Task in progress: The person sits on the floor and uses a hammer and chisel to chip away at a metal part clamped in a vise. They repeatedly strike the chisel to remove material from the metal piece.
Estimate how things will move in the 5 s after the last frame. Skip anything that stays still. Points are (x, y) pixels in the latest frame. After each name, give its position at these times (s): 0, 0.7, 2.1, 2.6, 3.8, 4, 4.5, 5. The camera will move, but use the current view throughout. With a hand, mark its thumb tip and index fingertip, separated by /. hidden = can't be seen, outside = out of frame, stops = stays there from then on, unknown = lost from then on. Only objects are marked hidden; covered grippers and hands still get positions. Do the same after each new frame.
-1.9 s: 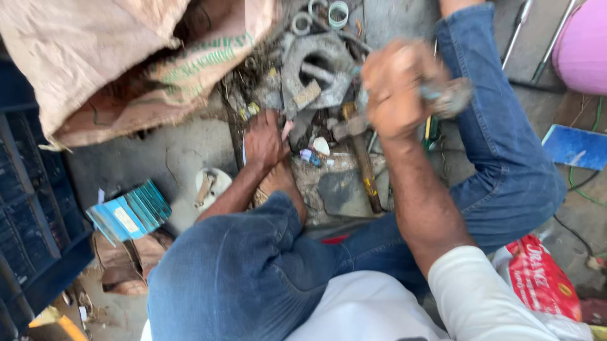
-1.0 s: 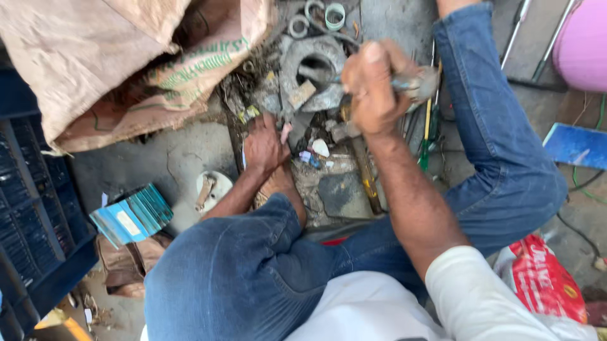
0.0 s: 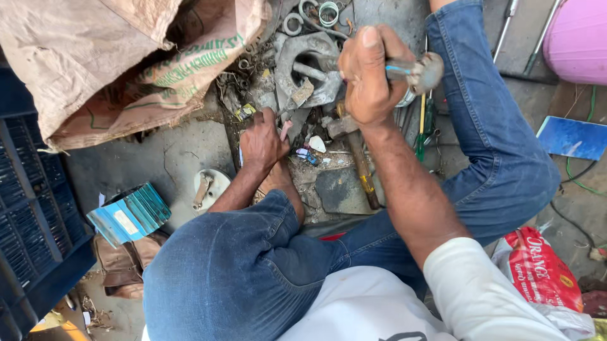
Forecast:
steel chisel with mushroomed head: (377, 68) (346, 90) (398, 59) (374, 70) (393, 67) (344, 88) (352, 98) (359, 92)
pliers with pink handles: (285, 126) (293, 130) (291, 138) (289, 139) (288, 134) (291, 133) (295, 140) (291, 134)
small curved metal part: (302, 93) (311, 99) (308, 106) (306, 109) (304, 102) (307, 100) (311, 109) (307, 102)
left hand: (289, 129)/(270, 123) (298, 136)/(276, 122) (295, 136)/(275, 126) (293, 139)/(272, 130) (292, 141)/(271, 133) (295, 137)/(274, 129) (294, 146)/(275, 129) (294, 134)/(273, 126)
right hand: (363, 54)/(352, 77) (335, 60)/(332, 82) (397, 33)/(384, 59) (367, 49)/(361, 74) (381, 59)/(369, 85) (334, 61)/(333, 86) (337, 68)/(334, 93) (352, 69)/(343, 95)

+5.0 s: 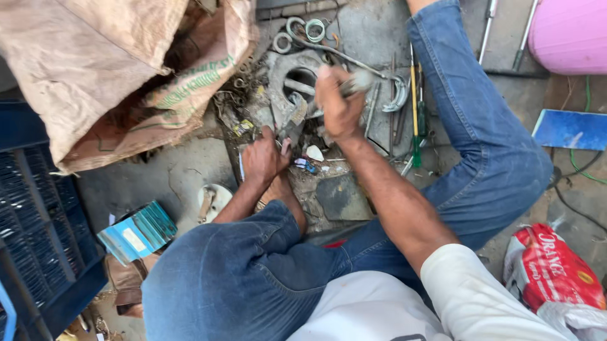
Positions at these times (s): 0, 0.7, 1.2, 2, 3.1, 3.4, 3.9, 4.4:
steel chisel with mushroomed head: (340, 93) (317, 83) (322, 89) (316, 87) (323, 88) (324, 80) (324, 77) (308, 78)
right hand: (329, 71)/(325, 97) (308, 67)/(303, 82) (308, 59)/(313, 84) (296, 61)/(309, 82) (307, 74)/(310, 90) (309, 71)/(317, 91) (314, 73)/(313, 88) (298, 68)/(296, 78)

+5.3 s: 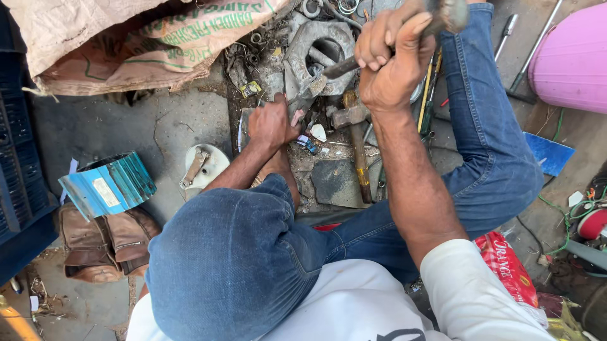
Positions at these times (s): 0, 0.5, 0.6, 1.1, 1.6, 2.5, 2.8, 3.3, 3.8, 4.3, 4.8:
steel chisel with mushroomed head: (389, 44) (379, 50) (355, 53) (358, 50) (363, 31) (348, 24) (367, 16) (336, 34) (332, 21) (346, 29) (360, 27)
pliers with pink handles: (295, 112) (294, 113) (293, 107) (292, 111) (291, 107) (293, 107) (289, 109) (292, 105) (292, 113) (295, 115) (296, 125)
small curved metal part: (317, 86) (315, 87) (312, 82) (305, 86) (305, 79) (308, 79) (306, 79) (307, 81) (310, 85) (314, 90) (316, 97)
left hand: (290, 124)/(277, 106) (288, 122)/(277, 105) (290, 120)/(280, 103) (293, 118)/(277, 104) (295, 121)/(275, 109) (293, 116)/(275, 103) (288, 120)/(274, 105) (291, 116)/(273, 98) (298, 109)/(276, 98) (297, 121)/(276, 107) (293, 131)/(277, 112)
right hand: (411, 32)/(384, 50) (380, 30)/(370, 59) (365, 21)/(363, 49) (365, 22)/(356, 48) (344, 31)/(337, 56) outside/(341, 23) outside/(348, 26) outside/(330, 34) outside/(322, 23) (323, 20)/(321, 34) (344, 18)/(346, 43)

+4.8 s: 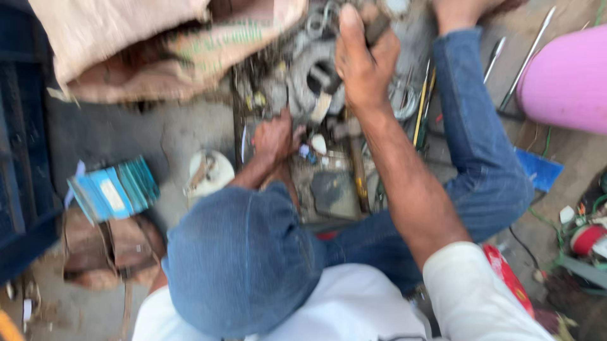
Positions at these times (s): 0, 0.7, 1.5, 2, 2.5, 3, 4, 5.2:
steel chisel with mushroomed head: (365, 43) (321, 112) (328, 108) (413, 106) (383, 89) (377, 103) (371, 71) (373, 72)
pliers with pink handles: (301, 132) (294, 128) (297, 126) (299, 129) (298, 128) (303, 130) (311, 131) (318, 126)
small curved metal part: (321, 106) (320, 88) (322, 85) (312, 97) (311, 95) (318, 99) (324, 100) (334, 100)
left hand: (298, 138)/(284, 119) (294, 129)/(281, 112) (305, 137)/(298, 133) (310, 136)/(306, 132) (309, 137)/(303, 136) (311, 142)/(304, 142) (321, 139)/(312, 139) (322, 136)/(313, 126)
right hand: (351, 35)/(352, 57) (304, 109)/(314, 109) (316, 112)/(324, 112) (415, 93)/(400, 115) (383, 95)/(373, 109) (370, 101)/(362, 109) (376, 65)/(380, 77) (356, 58)/(368, 59)

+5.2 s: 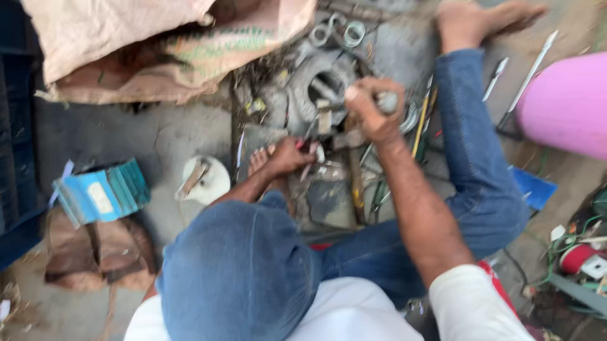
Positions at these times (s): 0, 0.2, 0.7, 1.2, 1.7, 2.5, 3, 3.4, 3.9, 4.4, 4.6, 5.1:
steel chisel with mushroomed head: (365, 102) (353, 102) (360, 105) (357, 104) (348, 119) (381, 140) (350, 126) (339, 111) (357, 88) (386, 83) (347, 105) (363, 128)
small curved metal part: (323, 121) (319, 121) (322, 116) (319, 112) (318, 123) (317, 133) (316, 129) (317, 128) (325, 131) (322, 122) stops
left hand: (310, 156)/(302, 145) (309, 155)/(299, 151) (312, 155)/(295, 155) (310, 154)/(295, 152) (316, 158)/(310, 158) (314, 158)/(302, 163) (312, 157)/(302, 159) (314, 156)/(303, 156) (320, 146)/(303, 148) (318, 152)/(302, 156) (318, 153)/(305, 154) (320, 149)/(306, 151)
right hand: (350, 89)/(361, 90) (335, 98)/(351, 109) (353, 87)/(345, 100) (346, 81)/(342, 107) (331, 100)/(331, 122) (368, 125)/(359, 131) (344, 105)/(339, 126) (340, 88)/(330, 93) (348, 57)/(343, 73) (370, 65)/(359, 91) (339, 73)/(338, 100) (343, 105)/(343, 127)

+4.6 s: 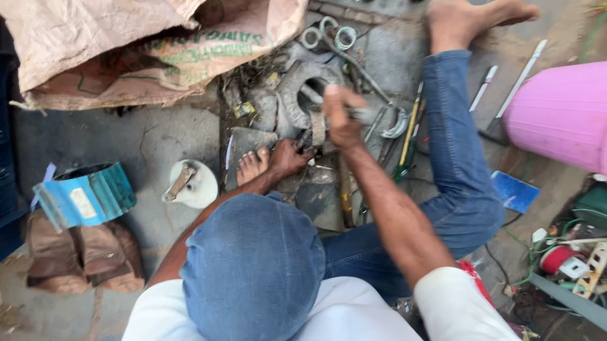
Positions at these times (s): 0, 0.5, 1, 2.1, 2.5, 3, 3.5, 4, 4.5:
steel chisel with mushroomed head: (343, 113) (360, 135) (356, 128) (334, 123) (342, 118) (355, 114) (379, 118) (362, 144) (332, 144)
pliers with pink handles: (303, 143) (307, 147) (303, 147) (301, 153) (301, 157) (297, 165) (296, 156) stops
small curved metal part: (318, 127) (319, 128) (315, 127) (310, 126) (311, 129) (304, 137) (304, 128) (307, 131) (301, 126)
left hand: (313, 158)/(301, 158) (315, 153)/(302, 155) (314, 157)/(302, 160) (312, 162)/(304, 165) (310, 167)/(301, 170) (308, 163)/(297, 166) (306, 166)/(295, 173) (307, 163)/(297, 167) (307, 163)/(302, 168)
right hand: (336, 81)/(334, 107) (339, 113)/(339, 134) (342, 113)/(340, 129) (336, 105)/(333, 121) (331, 103)/(330, 121) (353, 87)/(343, 114) (364, 102)/(355, 127) (352, 121)/(343, 138) (331, 121)/(327, 120)

